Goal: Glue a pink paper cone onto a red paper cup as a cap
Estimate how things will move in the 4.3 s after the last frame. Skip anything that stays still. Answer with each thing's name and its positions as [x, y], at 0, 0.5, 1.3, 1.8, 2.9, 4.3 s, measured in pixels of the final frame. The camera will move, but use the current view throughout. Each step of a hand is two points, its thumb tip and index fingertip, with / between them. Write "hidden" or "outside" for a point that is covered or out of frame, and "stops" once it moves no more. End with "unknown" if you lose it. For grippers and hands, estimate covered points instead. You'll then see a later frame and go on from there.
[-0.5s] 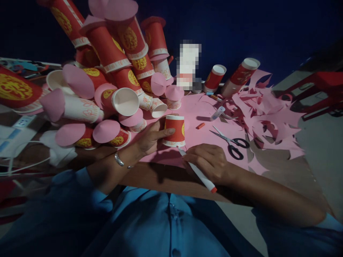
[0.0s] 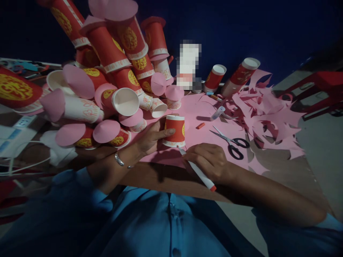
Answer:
right hand: [186, 158]/[184, 161] [190, 157]/[184, 158] [189, 153]/[185, 156] [186, 160]/[184, 158] [188, 153]/[187, 153] [188, 153]/[188, 157]

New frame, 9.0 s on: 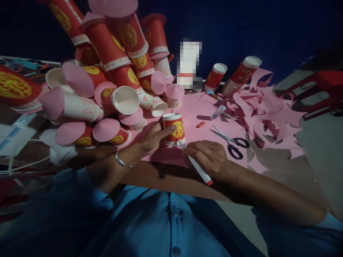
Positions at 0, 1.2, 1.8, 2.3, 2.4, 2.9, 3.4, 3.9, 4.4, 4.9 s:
white marker with red end: [196, 166] [197, 166] [198, 170] [196, 165] [195, 164] [197, 167] [200, 169] [197, 170] [199, 170] [206, 124]
right hand: [190, 154]/[182, 153] [186, 152]/[185, 154] [188, 156]/[186, 159] [190, 153]/[184, 152] [188, 153]/[184, 152] [187, 153]/[185, 156] [188, 155]/[186, 157] [190, 157]/[184, 160] [188, 157]/[185, 157] [187, 142]/[197, 114]

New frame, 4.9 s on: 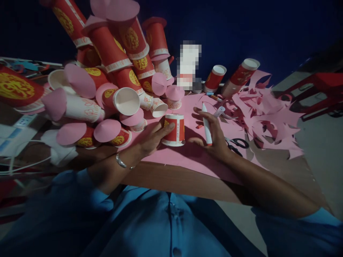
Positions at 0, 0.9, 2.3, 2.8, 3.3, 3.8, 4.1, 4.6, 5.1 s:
red paper cup with gold emblem: [174, 131] [179, 126] [180, 127] stops
white marker with red end: [206, 125] [204, 124] [218, 148] [206, 150] [205, 149] [211, 148] [213, 146] [213, 150] [209, 157]
left hand: [176, 123]/[178, 120] [183, 144]/[182, 120] [185, 147]/[180, 123] [186, 151]/[181, 126] [185, 151]/[180, 126] [184, 150]/[181, 127] [180, 149]/[180, 129] [181, 149]/[181, 129] [188, 151]/[180, 126]
right hand: [187, 142]/[197, 115] [187, 146]/[196, 112] [201, 141]/[202, 138] [191, 143]/[192, 140] [192, 142]/[191, 140] [197, 138]/[198, 138] [199, 137]/[200, 137] [199, 140]/[199, 141] [195, 147]/[195, 144]

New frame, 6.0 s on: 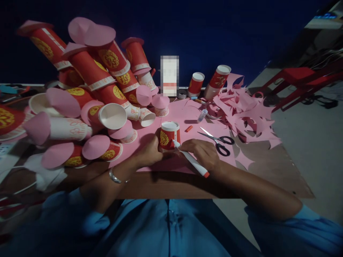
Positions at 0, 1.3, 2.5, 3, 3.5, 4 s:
white marker with red end: [191, 160] [196, 154] [197, 154] [198, 156] [196, 157] [203, 153]
left hand: [179, 157]/[170, 133] [175, 155]/[171, 133] [172, 155]/[170, 135] [174, 158]/[171, 134] stops
right hand: [178, 152]/[178, 152] [185, 147]/[184, 147] [185, 146]/[183, 146] [185, 149]/[184, 146] [184, 150]/[181, 148] [189, 148]/[184, 147]

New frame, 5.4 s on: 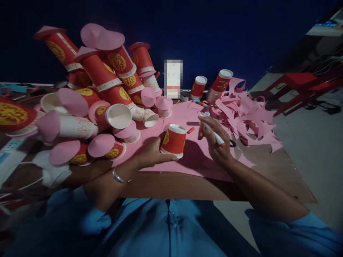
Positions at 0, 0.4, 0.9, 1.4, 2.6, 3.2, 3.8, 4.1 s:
white marker with red end: [212, 133] [199, 157] [190, 162] [193, 159] [197, 155] [192, 163] [188, 160] [188, 161]
left hand: [180, 159]/[176, 139] [183, 157]/[173, 138] [181, 157]/[171, 139] [182, 155]/[172, 137] [182, 152]/[172, 137] [181, 154]/[171, 136] stops
right hand: [203, 130]/[196, 122] [190, 152]/[189, 149] [184, 158]/[181, 155] [186, 154]/[184, 152] [190, 150]/[188, 151] [187, 158]/[184, 157] [184, 157]/[180, 153] [185, 157]/[180, 155]

